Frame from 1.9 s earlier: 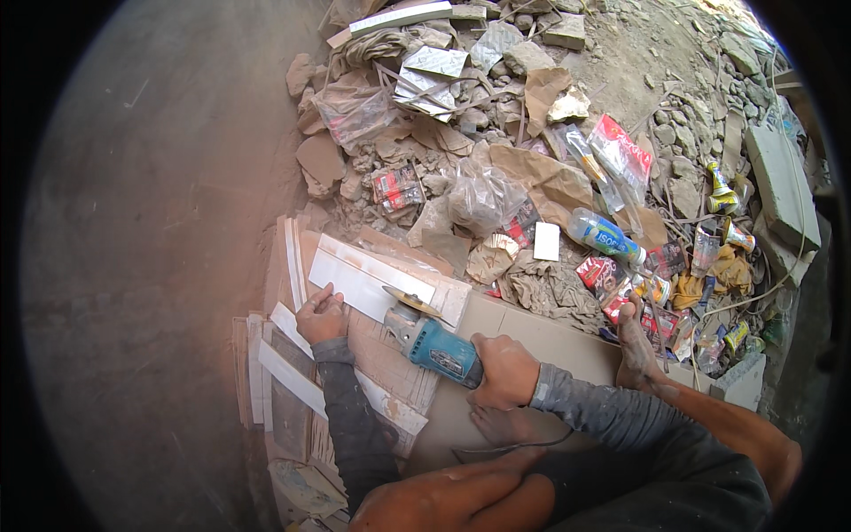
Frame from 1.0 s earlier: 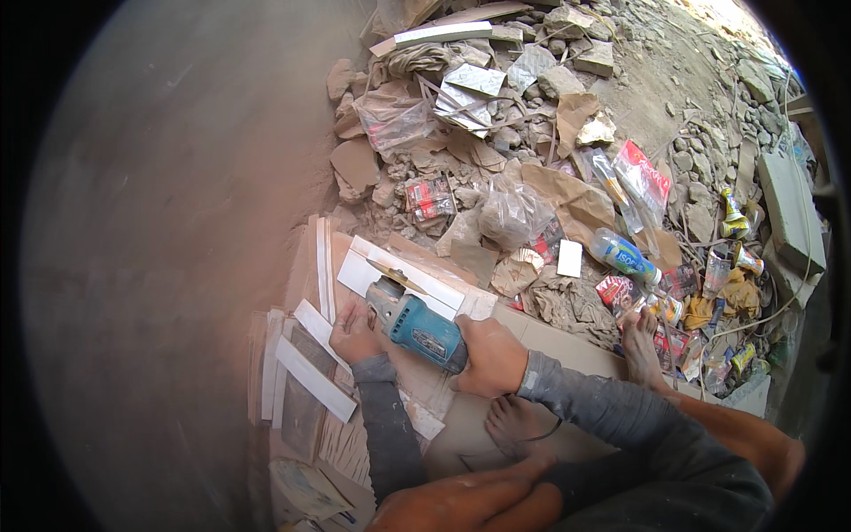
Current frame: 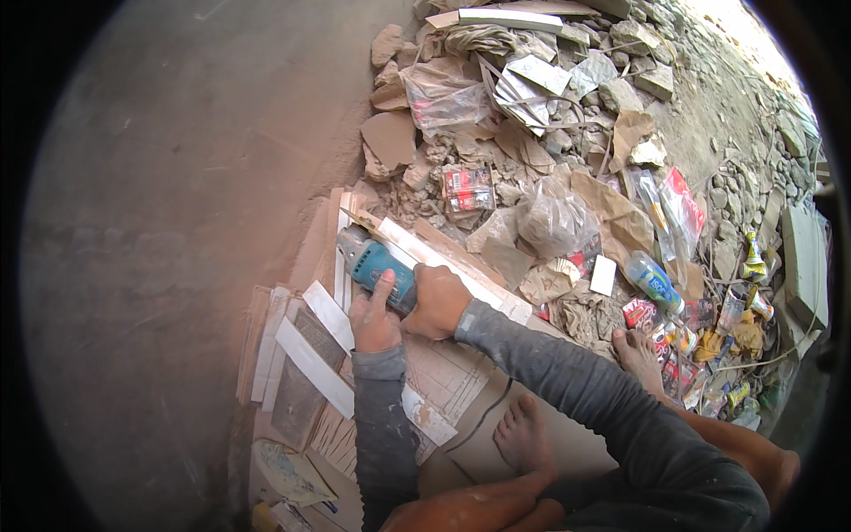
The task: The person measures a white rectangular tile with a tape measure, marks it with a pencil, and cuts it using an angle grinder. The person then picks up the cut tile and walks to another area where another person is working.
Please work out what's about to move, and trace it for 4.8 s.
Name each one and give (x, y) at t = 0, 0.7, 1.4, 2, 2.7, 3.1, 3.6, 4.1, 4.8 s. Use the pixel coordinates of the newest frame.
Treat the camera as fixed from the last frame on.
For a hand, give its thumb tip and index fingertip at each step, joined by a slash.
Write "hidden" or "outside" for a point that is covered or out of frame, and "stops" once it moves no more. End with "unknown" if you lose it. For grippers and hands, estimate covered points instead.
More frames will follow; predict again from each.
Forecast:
left hand: (384, 272)/(386, 266) (383, 272)/(388, 267) (354, 280)/(374, 272) (375, 291)/(370, 276) (376, 291)/(373, 278) (377, 289)/(374, 277) (376, 290)/(374, 278) (376, 298)/(369, 275) (374, 300)/(368, 276)
right hand: (406, 319)/(425, 288) (407, 318)/(426, 290) (406, 318)/(425, 295) (406, 320)/(425, 297) (409, 319)/(426, 293) (408, 319)/(426, 295) (409, 322)/(427, 297) (416, 326)/(434, 302) (417, 327)/(435, 302)

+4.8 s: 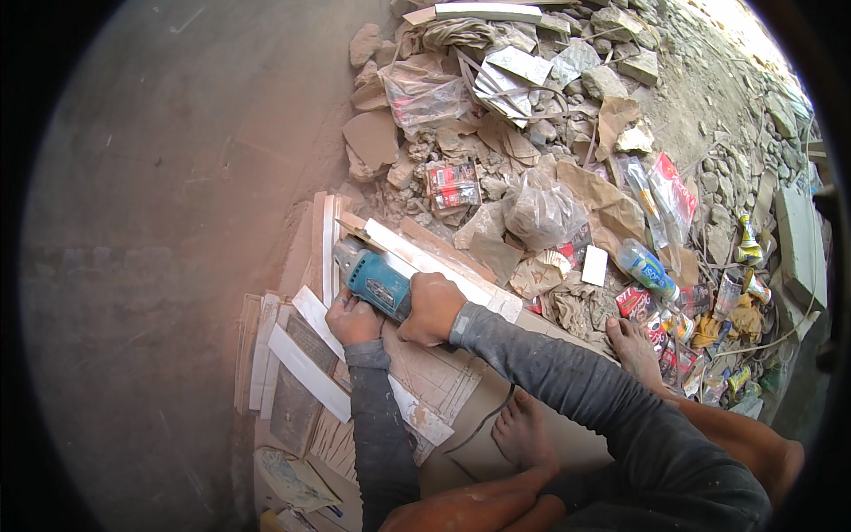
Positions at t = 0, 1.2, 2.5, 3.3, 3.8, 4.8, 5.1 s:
right hand: (407, 327)/(425, 301) (416, 338)/(434, 308) (418, 332)/(435, 304) (413, 330)/(432, 303) (419, 338)/(438, 308) stops

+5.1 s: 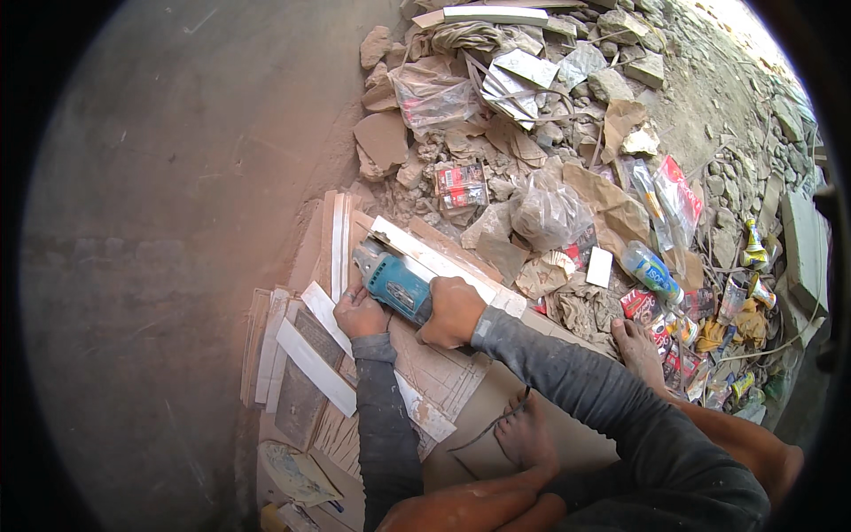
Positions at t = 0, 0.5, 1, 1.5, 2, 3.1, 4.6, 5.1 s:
teal angle grinder: (396, 285) (405, 289) (402, 286) (400, 285) (413, 293) (417, 296) (437, 311) (424, 303)
left hand: (368, 296)/(363, 276) (372, 283)/(365, 272) (369, 284)/(363, 272) (367, 287)/(363, 273) (370, 281)/(365, 272) (373, 279)/(367, 271) stops
right hand: (427, 331)/(444, 306) (435, 338)/(454, 308) (432, 334)/(451, 306) (430, 335)/(450, 307) (446, 339)/(460, 313) (450, 339)/(465, 314) (471, 355)/(485, 331) (457, 346)/(471, 320)

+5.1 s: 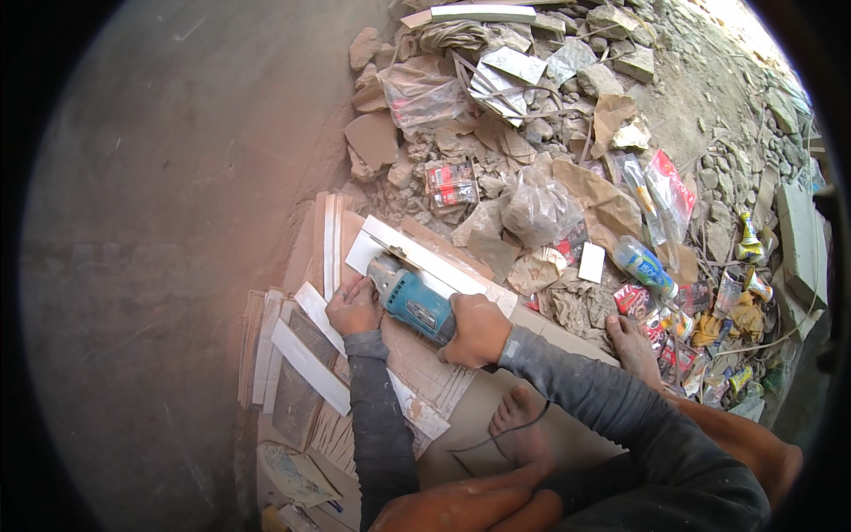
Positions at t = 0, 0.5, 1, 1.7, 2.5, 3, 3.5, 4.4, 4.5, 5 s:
teal angle grinder: (415, 305) (415, 302) (433, 316) (426, 310) (435, 317) (444, 323) (437, 316) (450, 331) stops
right hand: (448, 347)/(462, 322) (446, 348)/(464, 322) (465, 360)/(481, 334) (459, 354)/(475, 328) (468, 363)/(484, 335) (475, 368)/(489, 339) (468, 361)/(485, 335) (480, 379)/(494, 346) (477, 381)/(492, 344) (475, 375)/(490, 339)

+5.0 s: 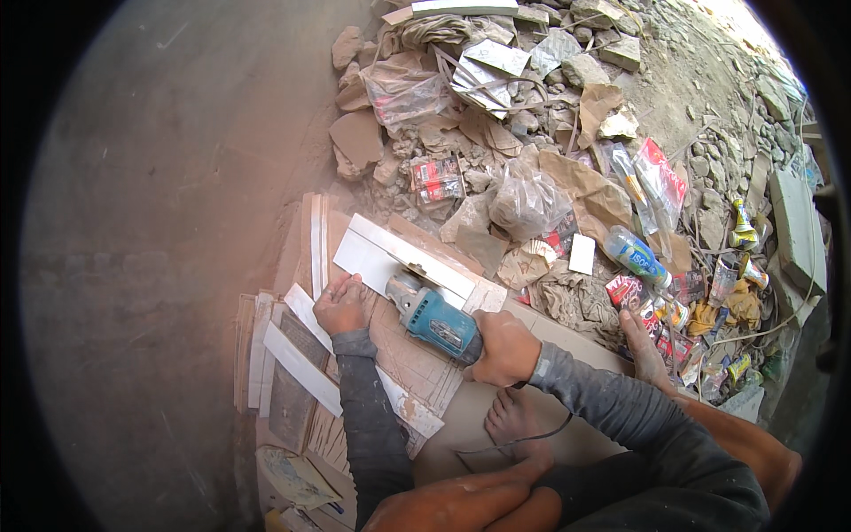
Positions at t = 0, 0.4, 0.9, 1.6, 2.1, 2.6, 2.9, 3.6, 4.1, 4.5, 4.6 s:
teal angle grinder: (437, 322) (447, 330) (448, 331) (453, 332) stops
left hand: (355, 278)/(348, 274) (356, 279)/(348, 273) (354, 277)/(347, 275) (355, 278)/(348, 275) (355, 279)/(347, 274) (354, 278)/(347, 273) (355, 277)/(345, 273) (354, 282)/(346, 277) (410, 320)/(400, 313) stops
right hand: (468, 371)/(481, 335) (481, 375)/(495, 342) (482, 377)/(495, 343) (485, 378)/(498, 345) (491, 382)/(504, 348) (494, 381)/(506, 350) (495, 382)/(507, 351) (488, 382)/(500, 349) stops

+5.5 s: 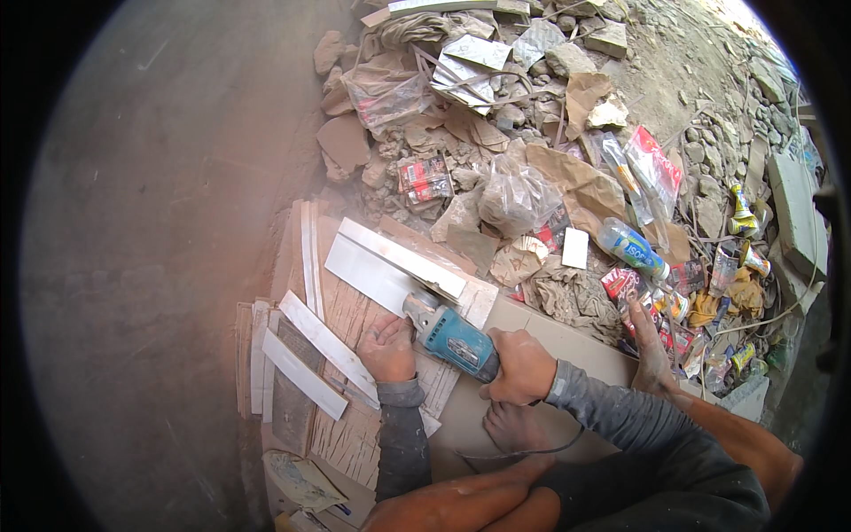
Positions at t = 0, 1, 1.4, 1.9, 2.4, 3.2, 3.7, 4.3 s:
teal angle grinder: (455, 340) (367, 357) (348, 367) (324, 396) (307, 426) (337, 453) (350, 454) (342, 471)
narrow white tile offcut strip: (403, 257) (403, 257) (403, 257) (403, 257) (403, 257) (403, 257) (401, 247) (416, 221)
left hand: (406, 321)/(395, 314) (405, 389)/(366, 372) (393, 388)/(357, 374) (374, 406)/(341, 390) (355, 410)/(346, 389) (364, 438)/(376, 447) (369, 441)/(375, 455) (411, 419)/(397, 414)
right hand: (487, 385)/(498, 350) (410, 391)/(424, 357) (396, 391)/(413, 359) (383, 408)/(395, 374) (364, 421)/(369, 393) (394, 470)/(367, 440) (413, 298)/(418, 269) (401, 304)/(414, 268)

